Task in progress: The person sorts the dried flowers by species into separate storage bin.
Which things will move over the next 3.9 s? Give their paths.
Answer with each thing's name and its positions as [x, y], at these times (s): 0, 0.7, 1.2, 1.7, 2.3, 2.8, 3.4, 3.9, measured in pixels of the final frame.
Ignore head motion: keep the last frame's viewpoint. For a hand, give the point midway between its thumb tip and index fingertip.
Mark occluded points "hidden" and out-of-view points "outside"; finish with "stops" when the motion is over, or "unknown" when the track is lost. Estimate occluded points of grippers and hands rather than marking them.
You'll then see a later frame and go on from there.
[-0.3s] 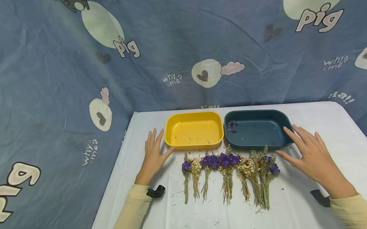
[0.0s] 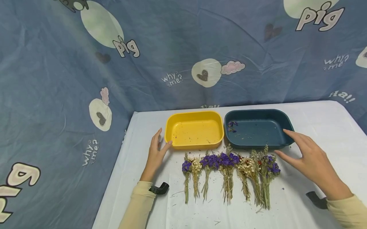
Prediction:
right hand: [273, 142] [258, 150] [249, 158] [235, 168] [224, 175] [223, 177] [224, 176] [223, 174]

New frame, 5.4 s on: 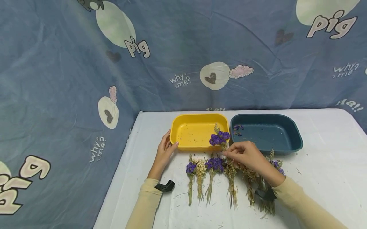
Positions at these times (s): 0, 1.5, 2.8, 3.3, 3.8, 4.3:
purple dried flower bunch: [223, 144] [201, 128] [194, 135] stops
right hand: [219, 155] [199, 132] [192, 136] [193, 134] [195, 134] [202, 140]

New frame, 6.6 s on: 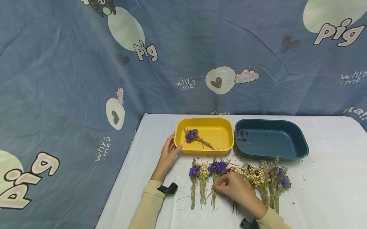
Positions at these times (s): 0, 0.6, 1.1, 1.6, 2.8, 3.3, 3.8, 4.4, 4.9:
purple dried flower bunch: [216, 176] [217, 174] [217, 174] [216, 172] [210, 159] [209, 152] [208, 141] [204, 135] [198, 134]
right hand: [208, 188] [209, 186] [210, 185] [210, 184] [211, 168] [208, 158] [208, 148] [205, 140] [199, 138]

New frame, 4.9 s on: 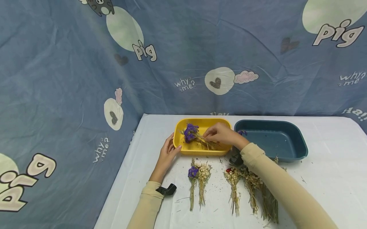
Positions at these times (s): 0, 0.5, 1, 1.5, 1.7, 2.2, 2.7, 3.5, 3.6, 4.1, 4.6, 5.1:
right hand: [198, 139] [198, 140] [197, 141] [198, 140] [199, 137] [199, 139] [199, 148] [191, 166] [191, 169] [188, 182] [187, 188] [186, 190]

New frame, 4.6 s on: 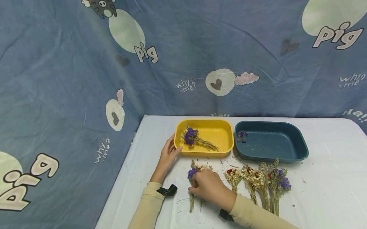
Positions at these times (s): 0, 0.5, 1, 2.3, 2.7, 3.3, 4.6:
small purple dried flower bunch: [192, 181] [192, 181] [190, 181] [198, 165] [198, 159] [203, 148] [206, 133]
right hand: [187, 188] [187, 191] [189, 191] [195, 173] [196, 168] [199, 157] [204, 137]

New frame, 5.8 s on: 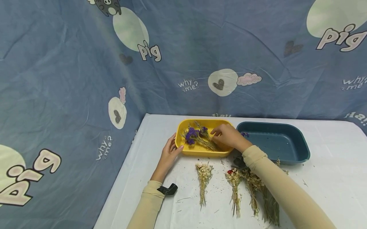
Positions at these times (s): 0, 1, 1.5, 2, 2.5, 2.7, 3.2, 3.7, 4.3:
right hand: [205, 137] [225, 126] [244, 136] [258, 148] [265, 163] [273, 169] [283, 181] [274, 199] [274, 199]

